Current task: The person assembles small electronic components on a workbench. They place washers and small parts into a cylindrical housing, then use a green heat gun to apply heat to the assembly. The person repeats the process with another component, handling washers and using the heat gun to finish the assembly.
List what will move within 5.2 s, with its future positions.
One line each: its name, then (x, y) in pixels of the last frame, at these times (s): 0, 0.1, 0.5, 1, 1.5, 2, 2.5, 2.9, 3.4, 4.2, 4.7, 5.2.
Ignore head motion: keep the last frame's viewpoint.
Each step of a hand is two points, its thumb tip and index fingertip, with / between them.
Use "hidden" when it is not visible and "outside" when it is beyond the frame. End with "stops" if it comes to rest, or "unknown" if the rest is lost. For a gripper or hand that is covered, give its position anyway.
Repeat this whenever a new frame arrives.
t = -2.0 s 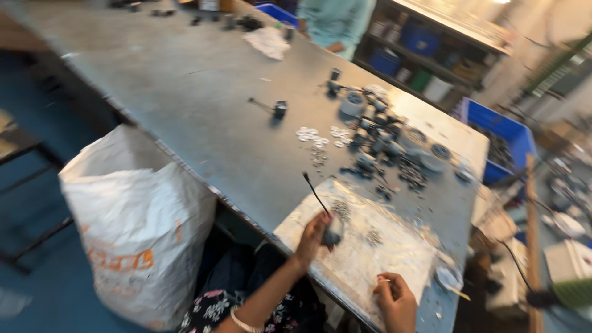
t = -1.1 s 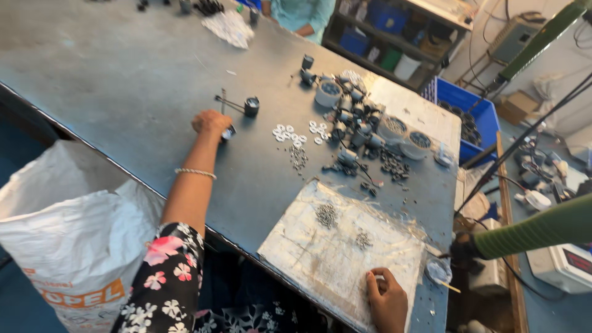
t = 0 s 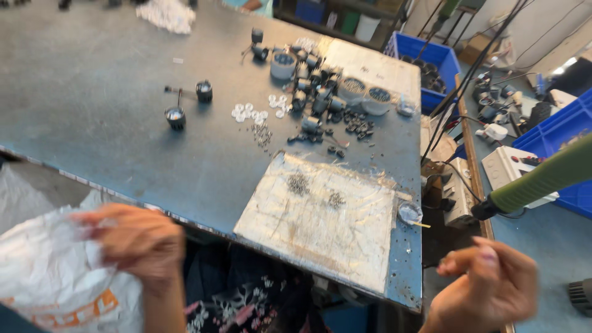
grey cylindrical housing with cable: (298, 101) (298, 101) (298, 101) (302, 96) (310, 78) (337, 202) (336, 236) (330, 221) (363, 253) (357, 249) (350, 251) (347, 252)
left hand: (89, 224)/(100, 226) (201, 202)/(205, 205) (315, 135)/(327, 155) (284, 118)/(280, 115) (292, 112)/(285, 102) (347, 205)/(348, 188) (343, 232)/(333, 216) (346, 226)/(325, 208) (382, 261)/(356, 234) (375, 271)/(356, 234) (358, 248)/(340, 222) (352, 250)/(350, 235)
right hand: (478, 245)/(469, 245) (443, 242)/(437, 238) (276, 151)/(280, 144) (290, 105)/(304, 90) (324, 64)/(318, 78) (380, 188)/(389, 178) (341, 257)/(343, 254) (346, 283)/(337, 282) (360, 264)/(371, 243) (368, 240)/(369, 241) (361, 241)/(360, 242) (362, 247)/(361, 243)

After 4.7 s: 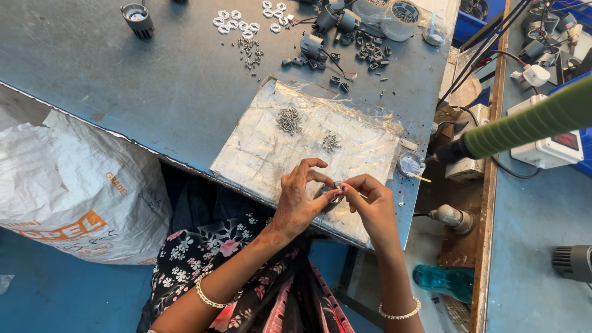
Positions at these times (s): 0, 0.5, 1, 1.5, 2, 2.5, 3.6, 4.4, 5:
grey cylindrical housing with cable: (330, 197) (327, 198) (327, 198) (324, 196) (322, 179) (325, 176) (320, 186) stops
white plastic ring washer: (275, 28) (275, 28) (275, 28) (275, 28) (275, 28) (278, 28) (350, 187) (353, 183) (337, 181)
left hand: (339, 195)/(323, 167) (332, 196)/(333, 181) (329, 195)/(333, 190) (328, 186)/(327, 179) (319, 177)/(316, 171) (328, 176)/(326, 174) (320, 182)/(323, 175) stops
right hand: (344, 188)/(343, 188) (344, 194)/(344, 190) (345, 199)/(342, 194) (334, 200)/(337, 175) (333, 177)/(321, 143) (284, 36)/(278, 28) (358, 192)/(356, 193) (360, 191)/(351, 173) (337, 193)/(342, 177)

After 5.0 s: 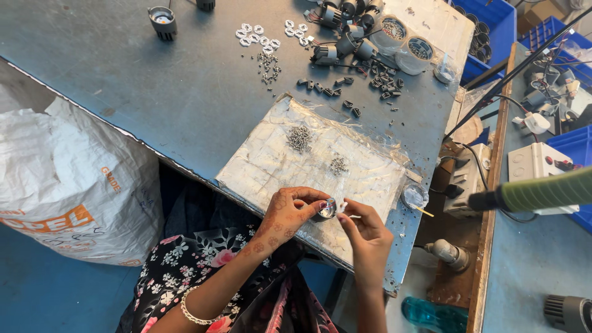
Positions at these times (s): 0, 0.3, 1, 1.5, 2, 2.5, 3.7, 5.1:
white plastic ring washer: (342, 207) (332, 204) (332, 206) (337, 212) (339, 218) (336, 219) (345, 210) (351, 217)
left hand: (325, 205)/(328, 201) (323, 203)/(325, 198) (328, 201)/(326, 198) (331, 209)/(330, 205) (328, 215)/(332, 209) (327, 217)/(337, 191) (335, 215)/(337, 203) (340, 221)/(341, 205)
right hand: (341, 218)/(347, 202) (326, 210)/(336, 197) (334, 213)/(335, 200) (339, 217)/(338, 211) (339, 221)/(338, 215) (339, 222)/(340, 217) (346, 214)/(344, 209) (347, 218)/(344, 212)

